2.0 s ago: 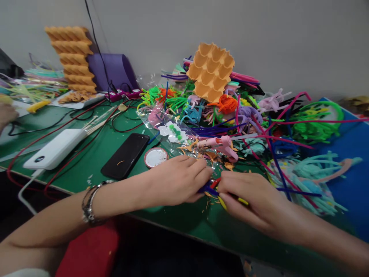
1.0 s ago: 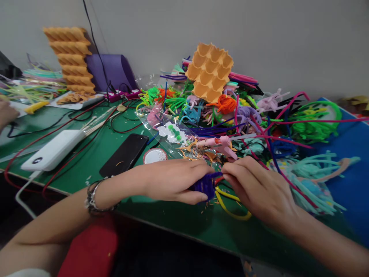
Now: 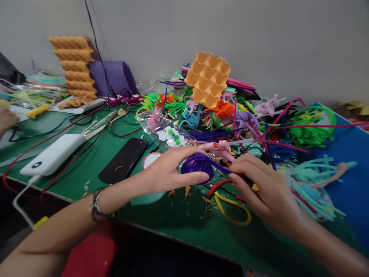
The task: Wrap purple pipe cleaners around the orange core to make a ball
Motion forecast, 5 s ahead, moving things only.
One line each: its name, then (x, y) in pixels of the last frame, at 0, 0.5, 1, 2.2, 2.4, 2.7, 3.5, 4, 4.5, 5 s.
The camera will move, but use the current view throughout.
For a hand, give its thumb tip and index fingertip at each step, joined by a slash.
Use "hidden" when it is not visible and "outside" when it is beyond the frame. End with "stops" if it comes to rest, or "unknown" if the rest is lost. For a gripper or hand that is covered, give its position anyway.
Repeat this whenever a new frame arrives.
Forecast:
purple pipe cleaner ball with orange core: (197, 167) (200, 167) (205, 156) (223, 127) (220, 130) (219, 134) (219, 143) (221, 146) stops
left hand: (209, 177)/(212, 158) (210, 182)/(209, 158) (210, 164)/(205, 145) (225, 128)/(233, 113) (242, 146)/(239, 112) (233, 146)/(236, 121) (226, 159)/(235, 122) (225, 160)/(231, 142) (232, 158)/(222, 145) (229, 155)/(225, 140)
right hand: (230, 174)/(229, 181) (230, 177)/(226, 183) (214, 175)/(221, 145) (233, 135)/(229, 117) (229, 141)/(227, 122) (227, 144)/(226, 127) (231, 143)/(226, 141) (232, 135)/(230, 140) (235, 138)/(235, 146) (232, 138)/(230, 140)

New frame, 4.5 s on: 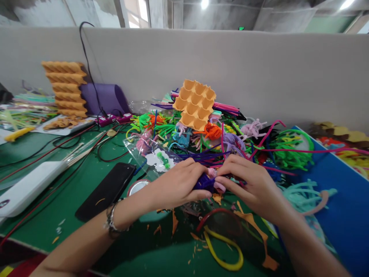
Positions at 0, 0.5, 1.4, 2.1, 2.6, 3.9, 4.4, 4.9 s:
purple pipe cleaner ball with orange core: (204, 184) (202, 183) (202, 178) (202, 178) (202, 181) (197, 169) (196, 165) (190, 171)
left hand: (215, 197)/(207, 177) (211, 194)/(209, 174) (207, 195)/(212, 165) (205, 193)/(211, 170) (207, 198)/(213, 170) (196, 180)/(205, 160) (195, 171)/(202, 158) (193, 180)/(199, 165)
right hand: (216, 177)/(217, 184) (213, 177)/(211, 178) (214, 174)/(215, 179) (214, 176)/(216, 181) (216, 177)/(217, 180) (217, 175)/(211, 176) (207, 172)/(211, 183) (221, 190)/(205, 184)

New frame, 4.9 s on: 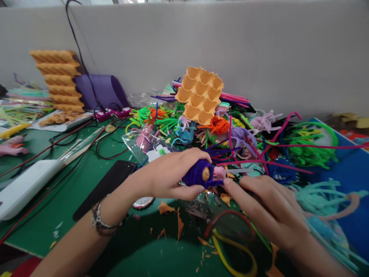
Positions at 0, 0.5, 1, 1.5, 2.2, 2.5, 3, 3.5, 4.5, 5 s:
purple pipe cleaner ball with orange core: (199, 174) (200, 169) (199, 171) (194, 170) (198, 166) (201, 167) (190, 151) (181, 144) (198, 183) (184, 165)
left hand: (203, 185)/(209, 166) (204, 175)/(207, 158) (205, 180)/(208, 158) (194, 179)/(204, 158) (201, 172)/(203, 155) (207, 171)/(207, 154) (188, 155)/(196, 138) (184, 152)/(190, 132) (201, 195)/(213, 178) (186, 171)/(200, 155)
right hand: (238, 198)/(218, 190) (221, 179)/(215, 187) (220, 184)/(220, 196) (289, 191)/(267, 176) (227, 189)/(219, 190) (214, 198)/(212, 212) (226, 196)/(219, 182) outside unknown

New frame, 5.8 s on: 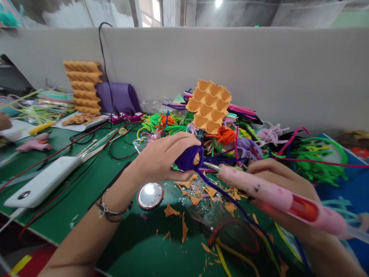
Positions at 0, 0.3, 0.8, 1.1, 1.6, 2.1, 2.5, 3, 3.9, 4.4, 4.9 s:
purple pipe cleaner ball with orange core: (190, 158) (191, 158) (194, 162) (195, 162) (194, 162) (195, 167) (195, 167) (196, 162) (178, 158) (172, 171) (174, 173)
pink hot glue gun: (277, 197) (273, 198) (276, 201) (278, 204) (281, 198) (283, 196) (282, 195) (280, 202) (269, 173) (217, 188) (218, 186)
left hand: (191, 164)/(200, 146) (194, 166)/(203, 148) (198, 169)/(206, 152) (198, 170)/(209, 154) (196, 170)/(207, 154) (199, 173)/(209, 158) (199, 173)/(211, 158) (199, 169)/(210, 154) (179, 168)/(186, 151) (172, 182)/(171, 174) (174, 184)/(175, 177)
right hand: (249, 191)/(248, 192) (242, 195)/(243, 194) (245, 192)/(247, 196) (248, 193)/(250, 199) (250, 186)/(262, 200) (249, 183)/(265, 199) (252, 183)/(265, 197) (251, 189)/(266, 205) (243, 178)/(228, 170) (214, 196)/(207, 193) (224, 196)/(226, 197)

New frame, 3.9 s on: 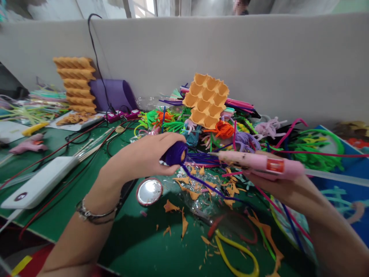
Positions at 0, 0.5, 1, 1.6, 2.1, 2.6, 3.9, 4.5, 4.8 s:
purple pipe cleaner ball with orange core: (175, 154) (169, 167) (171, 169) (182, 192) (168, 197) (167, 187) (192, 171) (203, 184) (205, 190)
pink hot glue gun: (266, 165) (215, 182) (216, 180) (223, 163) (201, 171) (209, 177) (221, 186) stops
left hand: (176, 163)/(184, 146) (169, 177)/(169, 170) (171, 179)/(172, 173) (179, 200)/(199, 182) (166, 206)/(184, 202) (165, 197)/(170, 194) (194, 181)/(202, 160) (203, 196)/(216, 175) (205, 203)/(220, 180)
right hand: (240, 171)/(225, 163) (212, 191)/(205, 187) (222, 190)/(225, 191) (223, 170)/(226, 180) (205, 182)/(205, 184) (214, 189)/(211, 185) (245, 207)/(237, 180) (242, 201)/(235, 203) (236, 196)/(231, 198)

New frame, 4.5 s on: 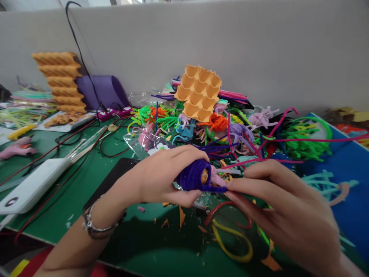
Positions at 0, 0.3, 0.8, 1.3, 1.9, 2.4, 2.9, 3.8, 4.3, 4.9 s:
purple pipe cleaner ball with orange core: (195, 175) (197, 181) (201, 186) (202, 188) (207, 193) (212, 178) (216, 182) (212, 181) (214, 177) (213, 173)
left hand: (196, 187)/(208, 166) (198, 193)/(212, 171) (201, 197)/(214, 174) (205, 202)/(216, 178) (208, 217)/(229, 188) (207, 196)/(227, 165) (211, 210)/(222, 176) (213, 189)/(222, 165) (204, 185)/(228, 158) (210, 189)/(227, 162)
right hand: (232, 188)/(226, 191) (227, 184)/(222, 187) (223, 182)/(222, 186) (221, 181)/(221, 185) (230, 179)/(233, 186) (234, 177)/(229, 172) (210, 202)/(221, 169) (214, 190)/(198, 174) (216, 187)/(213, 161) (229, 174)/(228, 174)

